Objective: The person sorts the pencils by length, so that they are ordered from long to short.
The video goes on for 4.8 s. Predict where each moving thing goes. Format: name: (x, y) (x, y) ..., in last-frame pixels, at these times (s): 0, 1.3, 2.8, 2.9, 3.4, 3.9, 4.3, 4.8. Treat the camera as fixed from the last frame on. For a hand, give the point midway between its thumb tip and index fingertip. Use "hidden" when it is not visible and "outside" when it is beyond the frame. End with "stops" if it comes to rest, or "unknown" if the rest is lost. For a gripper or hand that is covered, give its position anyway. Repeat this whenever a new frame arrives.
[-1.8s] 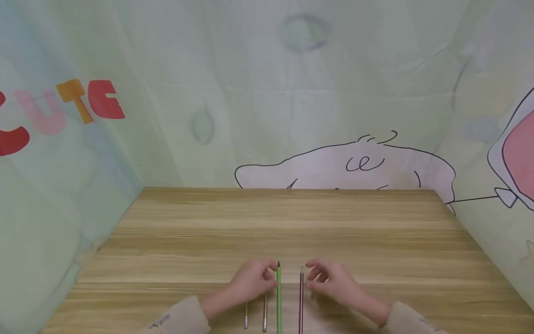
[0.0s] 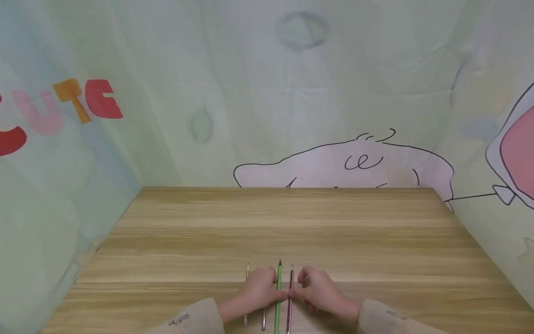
green pencil: (278, 298) (276, 297) (292, 275) (292, 275) (298, 265) (306, 243) (306, 233) (303, 235)
dark red striped pencil: (290, 300) (300, 299) (299, 278) (300, 278) (308, 267) (316, 241) (319, 228) (319, 226)
left hand: (273, 290) (269, 291) (284, 265) (284, 266) (289, 256) (298, 234) (297, 225) (295, 227)
right hand: (282, 286) (284, 288) (286, 262) (287, 262) (295, 251) (304, 227) (308, 215) (308, 212)

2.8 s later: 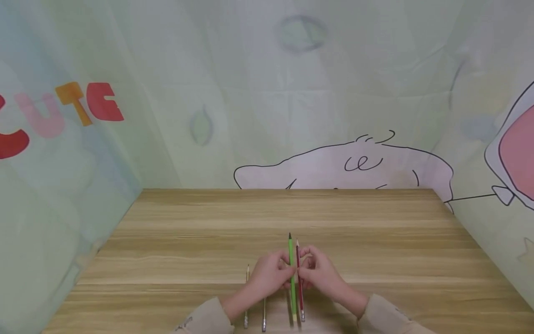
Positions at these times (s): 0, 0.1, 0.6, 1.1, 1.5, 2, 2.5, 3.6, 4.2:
green pencil: (293, 276) (293, 276) (298, 267) (306, 244) (307, 234) stops
dark red striped pencil: (300, 279) (300, 279) (308, 269) (316, 242) (319, 229) (319, 226) (321, 227) (311, 238) (310, 238)
left hand: (284, 266) (285, 267) (290, 257) (298, 235) (297, 226) (295, 228) stops
right hand: (287, 263) (287, 263) (295, 252) (304, 228) (308, 217) (308, 213) (309, 214) (298, 226) (297, 228)

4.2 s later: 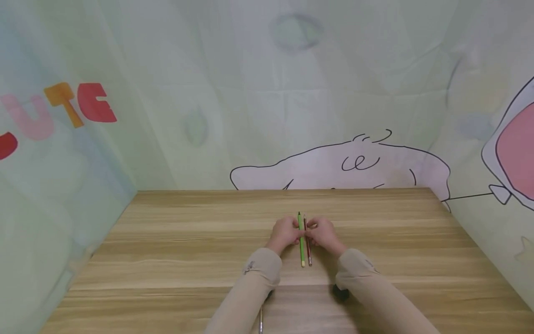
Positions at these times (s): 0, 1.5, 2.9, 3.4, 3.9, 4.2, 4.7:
left hand: (292, 230) (286, 226) (248, 232) (244, 250) (242, 267) (241, 277) (241, 281)
right hand: (294, 229) (297, 227) (282, 233) (270, 253) (257, 273) (253, 280) (251, 284)

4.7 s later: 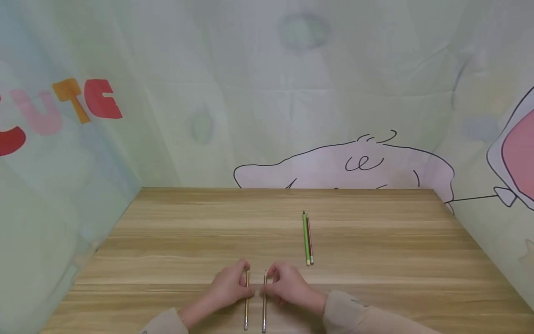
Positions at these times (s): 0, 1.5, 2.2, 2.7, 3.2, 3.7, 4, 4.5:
yellow pencil with eraser: (247, 297) (245, 297) (251, 291) (263, 270) (276, 264) (278, 264) (281, 264) (301, 249)
short yellow pencil with eraser: (264, 301) (275, 301) (278, 298) (277, 272) (281, 265) (283, 265) (289, 266) (311, 262)
left hand: (244, 278) (240, 285) (245, 279) (256, 259) (268, 252) (269, 254) (274, 256) (292, 242)
right hand: (253, 282) (258, 287) (260, 284) (264, 258) (269, 250) (271, 251) (277, 252) (298, 246)

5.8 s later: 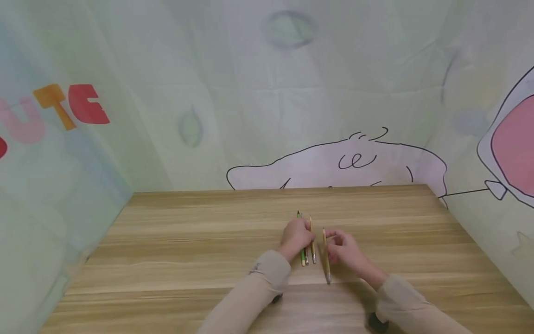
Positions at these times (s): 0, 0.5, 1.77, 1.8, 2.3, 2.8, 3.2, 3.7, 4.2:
short yellow pencil with eraser: (326, 255) (329, 256) (324, 238) (324, 237) (322, 236) (320, 242) stops
right hand: (313, 241) (317, 242) (314, 225) (313, 224) (310, 223) (307, 229) stops

